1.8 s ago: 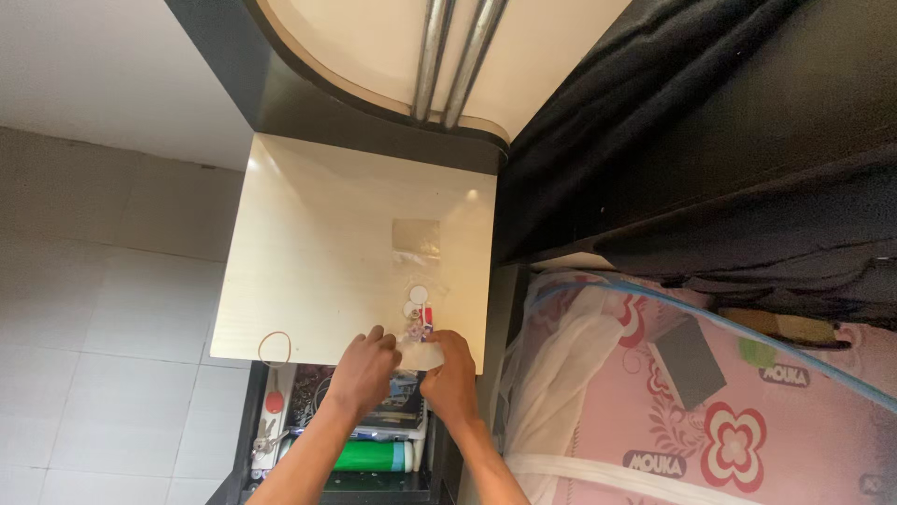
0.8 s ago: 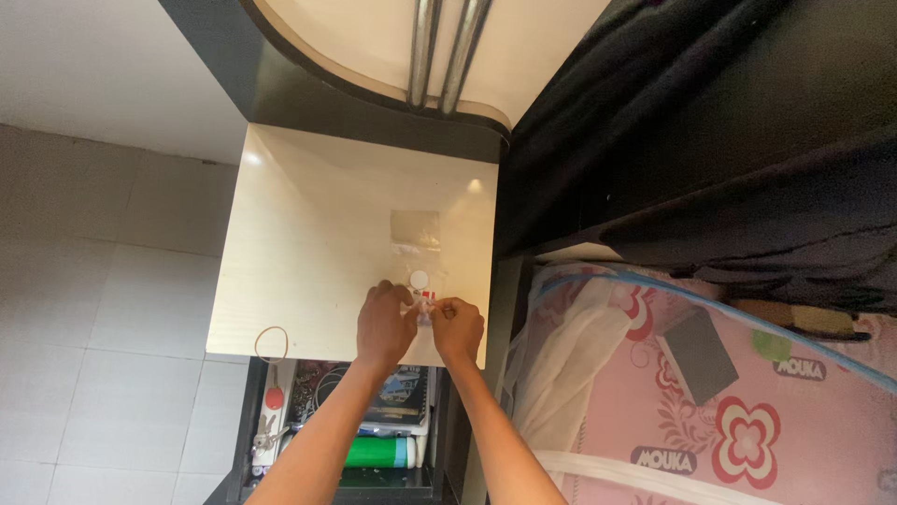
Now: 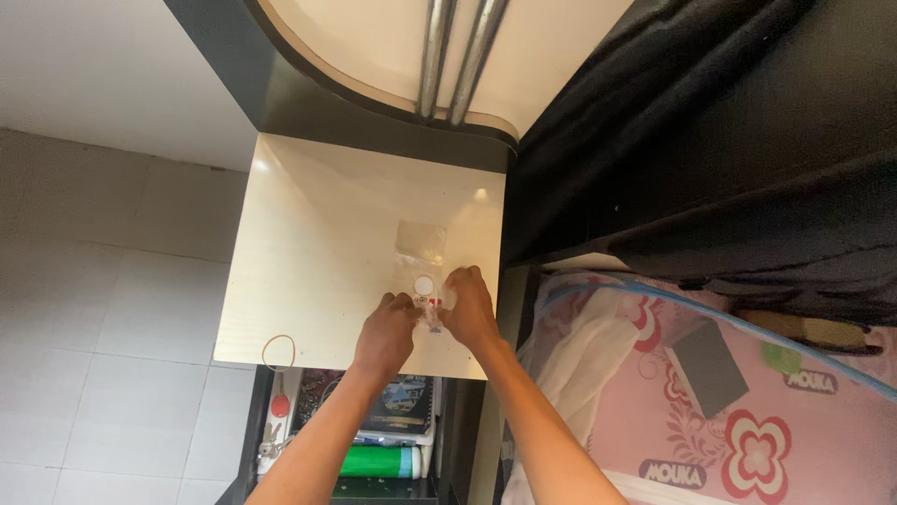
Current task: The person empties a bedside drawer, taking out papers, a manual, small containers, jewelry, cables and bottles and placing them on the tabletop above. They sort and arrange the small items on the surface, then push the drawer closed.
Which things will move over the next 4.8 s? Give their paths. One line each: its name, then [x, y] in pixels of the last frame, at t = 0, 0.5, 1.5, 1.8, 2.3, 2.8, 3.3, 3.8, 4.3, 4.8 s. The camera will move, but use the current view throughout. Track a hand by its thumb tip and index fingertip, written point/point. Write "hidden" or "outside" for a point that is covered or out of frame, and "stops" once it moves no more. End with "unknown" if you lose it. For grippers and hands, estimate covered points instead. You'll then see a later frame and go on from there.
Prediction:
clear packet of small red and white trinkets: [429, 304] [426, 298] [424, 303] [424, 298] [440, 297] [454, 292] [456, 296] [436, 289] [415, 307] [414, 293]
small clear plastic bag: [422, 241] [422, 241] [422, 241] [422, 241] [421, 249] [399, 263] [392, 261] [394, 265] [403, 277] [389, 254]
left hand: [410, 325]/[423, 316] [412, 318]/[406, 272] [410, 304]/[407, 292] [415, 302]/[412, 291] [407, 289]/[407, 281] [436, 332]/[434, 324] [406, 300]/[406, 294] [398, 287]/[392, 278] [406, 291]/[397, 283] [402, 272]/[406, 269]
right hand: [439, 311]/[449, 282] [435, 315]/[436, 291] [427, 319]/[428, 299] [422, 311]/[430, 299] [447, 299]/[451, 294] [464, 288]/[469, 284] [465, 293]/[468, 282] [444, 288]/[446, 290] [419, 297]/[415, 294] [414, 281]/[415, 278]

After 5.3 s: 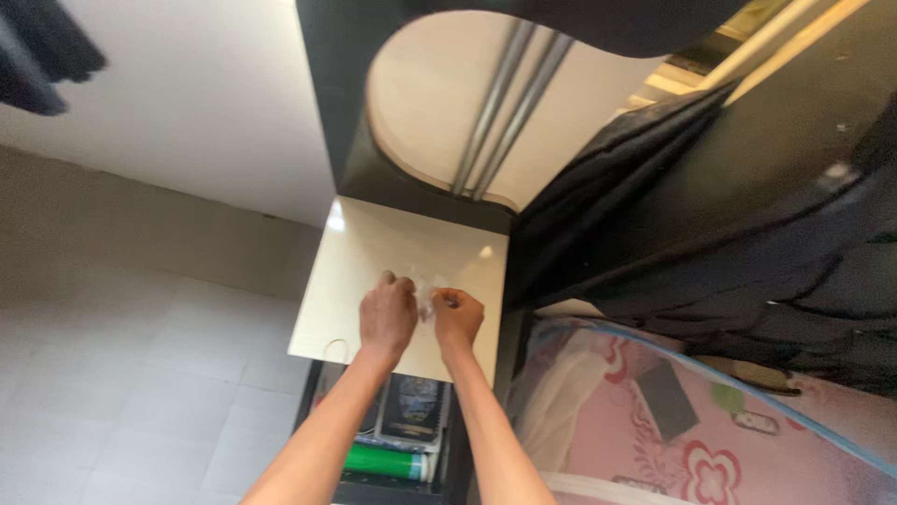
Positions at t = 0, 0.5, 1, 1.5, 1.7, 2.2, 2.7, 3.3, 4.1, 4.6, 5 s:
clear packet of small red and white trinkets: [428, 302] [416, 281] [429, 309] [436, 312] [432, 317] [462, 320] [450, 305] [445, 310] [429, 303] stops
small clear plastic bag: [412, 285] [375, 259] [408, 279] [404, 277] [399, 282] [438, 294] [419, 282] [428, 302] [424, 304] stops
left hand: [408, 294]/[410, 290] [382, 264]/[381, 257] [397, 286]/[390, 274] [409, 301]/[416, 290] [414, 305]/[419, 297] [448, 304]/[455, 296] [435, 312]/[441, 296] [434, 321]/[434, 304] [425, 314]/[421, 300] [418, 306]/[424, 300] [412, 309]/[419, 303]
right hand: [435, 293]/[437, 295] [424, 280]/[424, 277] [430, 302]/[430, 285] [443, 306]/[437, 293] [434, 306]/[433, 296] [458, 302]/[462, 292] [458, 293]/[454, 282] [448, 307]/[446, 292] [437, 301]/[436, 291] stops

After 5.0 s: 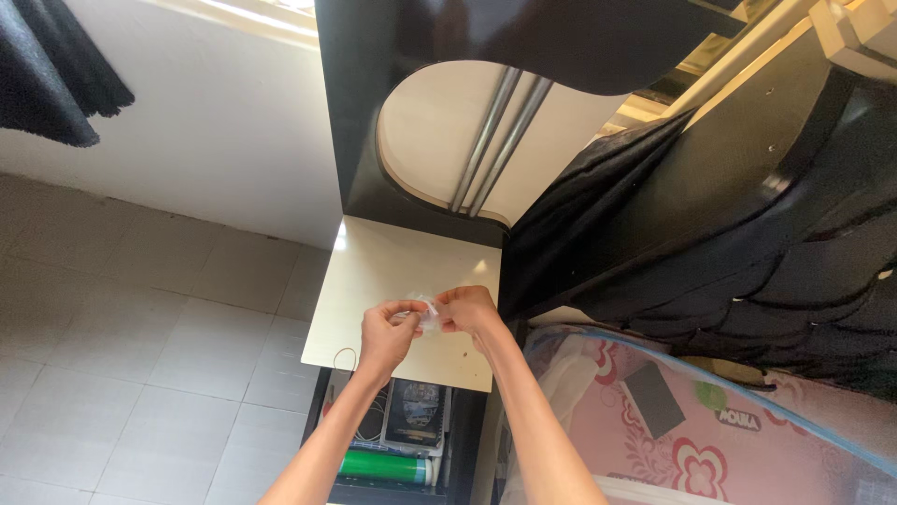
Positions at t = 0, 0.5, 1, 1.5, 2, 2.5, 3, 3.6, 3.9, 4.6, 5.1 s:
small clear plastic bag: [423, 313] [415, 312] [431, 325] [447, 309] [418, 319] [413, 325] [421, 313] [413, 314] [396, 336] [344, 411] [343, 408]
left hand: [417, 316]/[423, 311] [405, 310]/[397, 301] [429, 324]/[427, 315] [443, 294]/[437, 285] [406, 312]/[404, 311] [399, 328]/[397, 329] [409, 312]/[407, 314] [403, 323]/[397, 317] [396, 341]/[387, 336] [331, 414]/[336, 403] [329, 411]/[334, 400]
right hand: [436, 309]/[437, 304] [418, 320]/[419, 319] [429, 325]/[440, 328] [449, 306]/[449, 301] [465, 338]/[467, 333] [452, 345]/[455, 338] [436, 304]/[434, 291] [426, 299]/[423, 300] [405, 328]/[402, 336] [359, 349]/[369, 350] [370, 347]/[372, 342]

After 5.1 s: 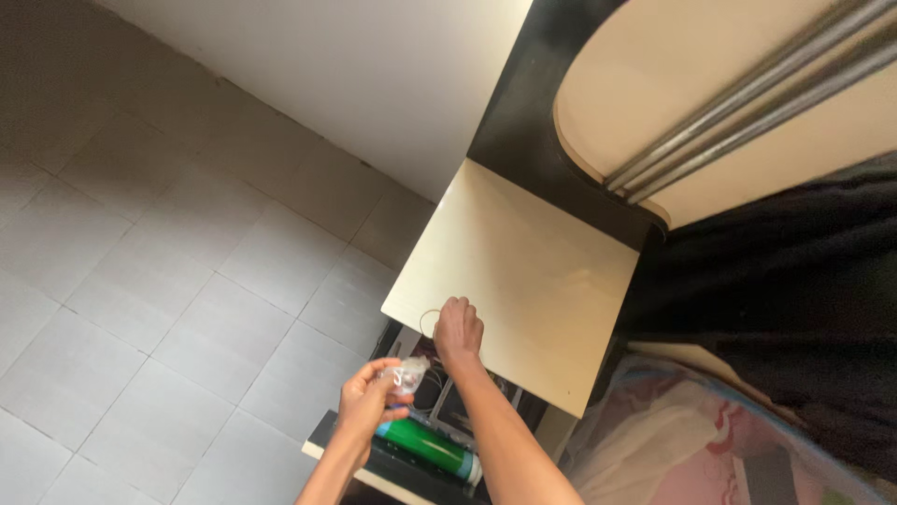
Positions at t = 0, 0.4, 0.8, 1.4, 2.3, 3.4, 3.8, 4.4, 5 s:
small clear plastic bag: [408, 375] [396, 370] [396, 370] [404, 405] [416, 385] [426, 359] hidden hidden hidden
thin metal bangle: [433, 324] [455, 343] [451, 397] hidden hidden hidden hidden hidden hidden
black drawer with cream front: [435, 421] [435, 421] [435, 421] [435, 421] [435, 421] [437, 413] [452, 384] [472, 362] hidden
left hand: [393, 372]/[399, 362] [382, 371]/[386, 360] [379, 374]/[384, 363] [386, 409]/[392, 397] [419, 399]/[419, 403] [405, 450]/[402, 463] [444, 402]/[441, 400] [480, 353]/[473, 356] [468, 362]/[470, 358]
right hand: [447, 314]/[450, 310] [461, 331]/[470, 337] [449, 391]/[454, 382] [419, 421]/[422, 396] [419, 395]/[428, 375] [473, 441]/[470, 444] [490, 440]/[491, 418] [486, 401]/[501, 371] [492, 407]/[496, 379]

